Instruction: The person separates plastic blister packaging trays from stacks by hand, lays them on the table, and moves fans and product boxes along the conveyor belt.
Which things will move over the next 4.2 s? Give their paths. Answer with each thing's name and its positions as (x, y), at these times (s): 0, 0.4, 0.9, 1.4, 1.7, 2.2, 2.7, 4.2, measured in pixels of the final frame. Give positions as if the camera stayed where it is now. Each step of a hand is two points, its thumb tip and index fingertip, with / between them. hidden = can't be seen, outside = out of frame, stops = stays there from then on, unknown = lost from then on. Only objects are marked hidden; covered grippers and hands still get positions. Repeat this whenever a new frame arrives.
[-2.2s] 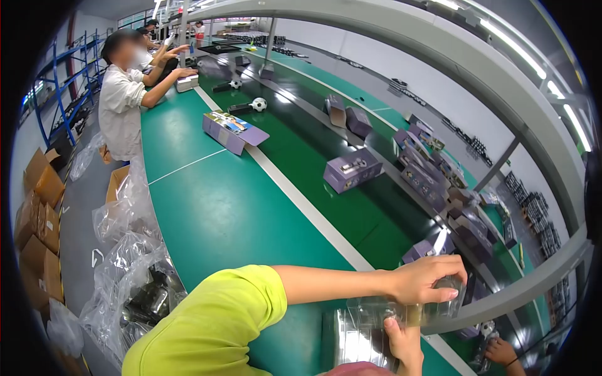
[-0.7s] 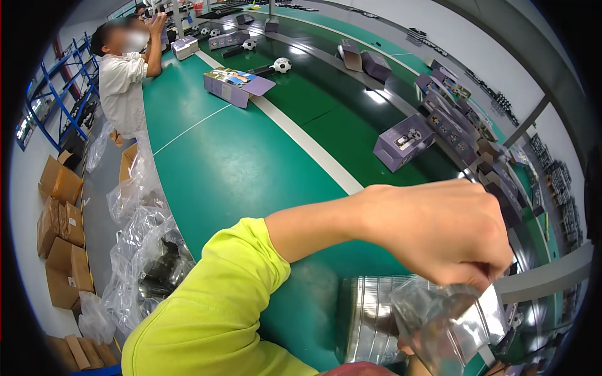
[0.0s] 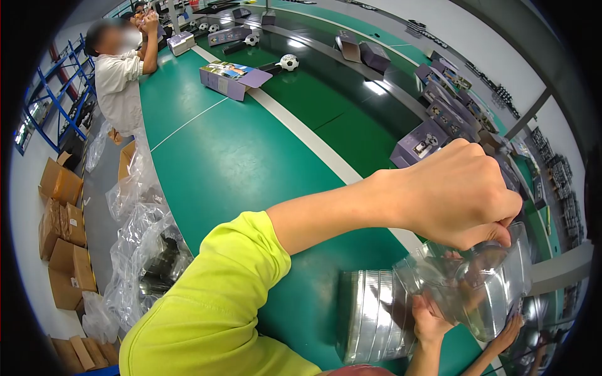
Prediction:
clear plastic blister tray: (466, 282) (476, 275) (490, 263) (461, 275) (468, 285) (477, 280) (486, 276) (356, 118)
clear plastic blister tray: (464, 290) (475, 284) (488, 276) (462, 284) (468, 289) (479, 285) (486, 281) (488, 286)
left hand: (492, 226)/(481, 214) (492, 210)/(479, 201) (496, 201)/(483, 199) (491, 215)/(479, 206) (493, 257)/(484, 230) (468, 274)/(474, 245) (453, 274)/(457, 273) (360, 116)/(359, 114)
right hand: (417, 300)/(452, 269) (429, 312)/(476, 283) (469, 325)/(496, 288) (441, 322)/(482, 261) (451, 310)/(491, 267) (460, 304)/(493, 272) (476, 297)/(508, 269) (451, 305)/(506, 270)

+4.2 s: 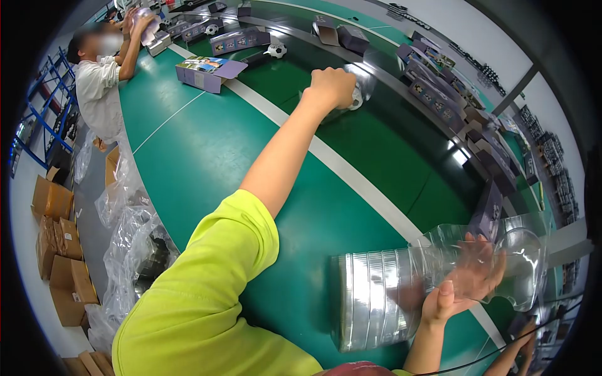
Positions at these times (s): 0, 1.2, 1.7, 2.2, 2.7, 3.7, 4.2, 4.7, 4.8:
clear plastic blister tray: (334, 99) (433, 177) stops
clear plastic blister tray: (484, 263) (488, 264) (488, 252) (393, 54) (314, 79) (343, 78) (341, 85) (361, 101) (366, 103)
tall stack of clear blister trays: (382, 298) (382, 298) (382, 298) (382, 298) (382, 298) (380, 297) (363, 307) stops
left hand: (338, 96)/(337, 95) (413, 258)/(475, 210) (435, 236)/(482, 192) (374, 83)/(363, 53) (298, 89)/(289, 74) (334, 113)/(338, 96) (335, 118)/(338, 97) (349, 141)/(355, 117) (348, 140)/(354, 116)
right hand: (447, 285)/(503, 246) (453, 289)/(510, 246) (462, 272)/(510, 240) (465, 269)/(516, 245) (448, 267)/(496, 234) (365, 282)/(373, 253) (341, 302)/(343, 275) stops

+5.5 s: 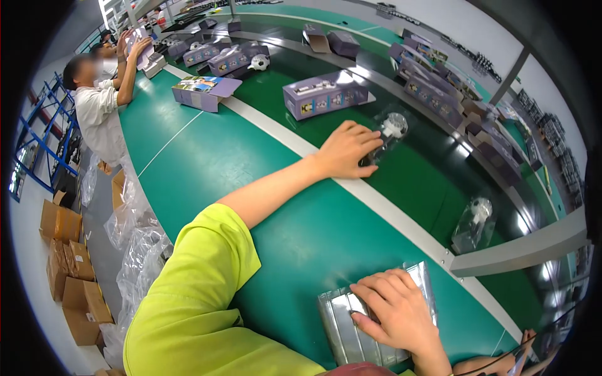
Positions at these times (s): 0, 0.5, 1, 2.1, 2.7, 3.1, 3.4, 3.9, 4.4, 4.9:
clear plastic blister tray: (386, 136) (516, 283) stops
tall stack of clear blister trays: (376, 315) (375, 314) (385, 308) (370, 237) (358, 204) (362, 175) (387, 214) (418, 218) (427, 242) (430, 241)
left hand: (370, 166)/(377, 142) (370, 163)/(380, 144) (369, 165)/(380, 156) (390, 211)/(403, 199) (361, 170)/(357, 180) (368, 149)/(387, 162) (368, 187)/(376, 187) (389, 179)/(396, 186) (390, 173)/(400, 178) (403, 225)/(392, 237)
right hand: (353, 315)/(353, 292) (358, 314)/(358, 292) (387, 302)/(399, 289) (403, 273)/(436, 227) (398, 272)/(426, 223) (392, 277)/(426, 227) (389, 282)/(435, 232) (421, 284)/(453, 232) (436, 305)/(441, 268) (440, 296)/(451, 254)

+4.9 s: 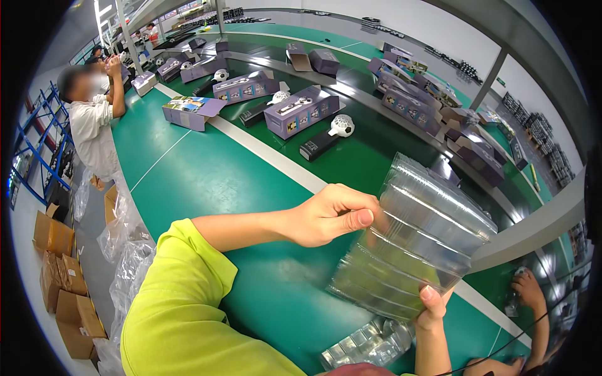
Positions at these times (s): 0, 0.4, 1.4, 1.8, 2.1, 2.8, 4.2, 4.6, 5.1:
tall stack of clear blister trays: (412, 240) (438, 244) (415, 246) (396, 208) (428, 211) (407, 230) (412, 243) (421, 245) (401, 250)
clear plastic blister tray: hidden hidden hidden hidden hidden (392, 176) hidden hidden (492, 251)
clear plastic blister tray: hidden hidden hidden hidden hidden hidden hidden (404, 220) (390, 195)
left hand: (378, 221)/(371, 234) (397, 256)/(385, 260) (252, 236)/(235, 229) (433, 251)/(412, 245) (460, 237)/(436, 246) (425, 162)/(416, 166) (407, 312)/(391, 319) (393, 204)/(360, 231) (410, 198)/(401, 202)
right hand: (427, 291)/(434, 251) (463, 295)/(453, 263) (441, 272)/(432, 239) (436, 289)/(440, 230) (467, 284)/(471, 239) (440, 282)/(463, 241) (437, 316)/(448, 255) (446, 293)/(438, 255) (439, 285)/(431, 255)

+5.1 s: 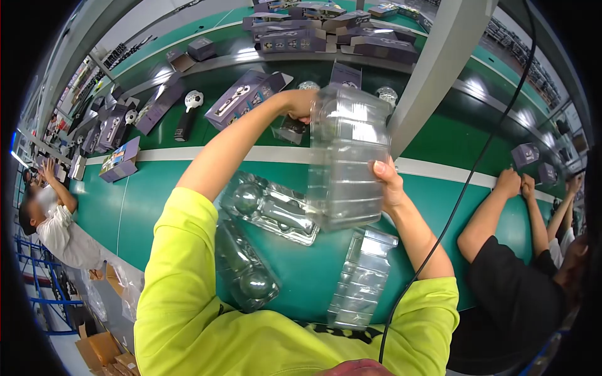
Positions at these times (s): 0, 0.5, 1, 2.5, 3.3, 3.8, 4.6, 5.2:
tall stack of clear blister trays: (348, 158) (345, 154) (301, 152) (297, 189) stops
clear plastic blister tray: (295, 118) (168, 152) (168, 152) (168, 152) (168, 152) (168, 152) (168, 152) hidden
clear plastic blister tray: hidden hidden hidden (196, 86) (224, 118) (114, 144) stops
clear plastic blister tray: hidden hidden hidden (328, 143) (157, 151) (94, 165) (86, 159) (83, 157)
clear plastic blister tray: hidden hidden hidden (352, 136) (282, 125) (240, 119) (231, 123) (202, 129)
left hand: (316, 109)/(310, 117) (314, 164)/(315, 172) (227, 154)/(232, 163) (199, 74)/(200, 85) (247, 101)/(240, 109) (230, 177)/(231, 176) (146, 105)/(143, 106) (176, 119)/(172, 112)
right hand: (373, 164)/(356, 144) (351, 175)/(339, 144) (361, 171)/(338, 140) (354, 157)/(348, 125) (308, 159)/(305, 113) (260, 160)/(288, 107) (271, 151)/(275, 110) (241, 171)/(263, 104)

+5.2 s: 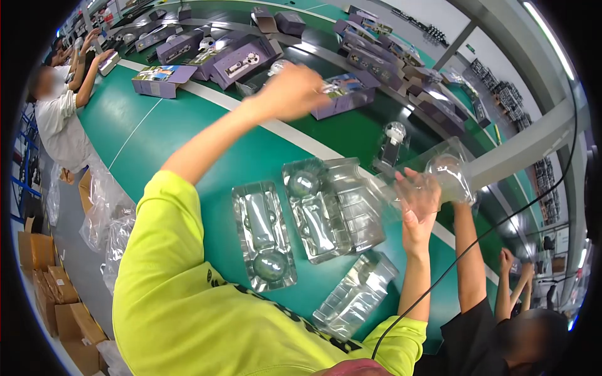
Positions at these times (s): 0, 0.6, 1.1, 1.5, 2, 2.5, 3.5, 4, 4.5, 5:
tall stack of clear blister trays: (356, 204) (356, 204) (356, 204) (356, 204) (356, 204) (356, 204) (359, 214) (401, 163) (381, 158) (374, 187)
clear plastic blister tray: (423, 180) (235, 33) (256, 54) (268, 67) (270, 68) (277, 53) (309, 94) stops
purple product box: (243, 62) (243, 62) (243, 62) (243, 62) (243, 62) (321, 66) (347, 83) stops
left hand: (315, 104)/(313, 93) (226, 42)/(221, 39) (251, 66)/(249, 64) (259, 74)/(254, 75) (271, 78)/(265, 77) (272, 68)/(269, 67) (335, 147)/(334, 135) (365, 184)/(357, 186) (356, 189)/(341, 195) (306, 128)/(292, 139)
right hand: (408, 209)/(425, 169) (389, 198)/(403, 172) (390, 196)/(394, 177) (377, 200)/(376, 182) (378, 179)/(377, 158) (287, 107)/(303, 88) (353, 218)/(357, 206) (386, 186)/(393, 174) (385, 179)/(379, 173) (399, 195)/(389, 191)

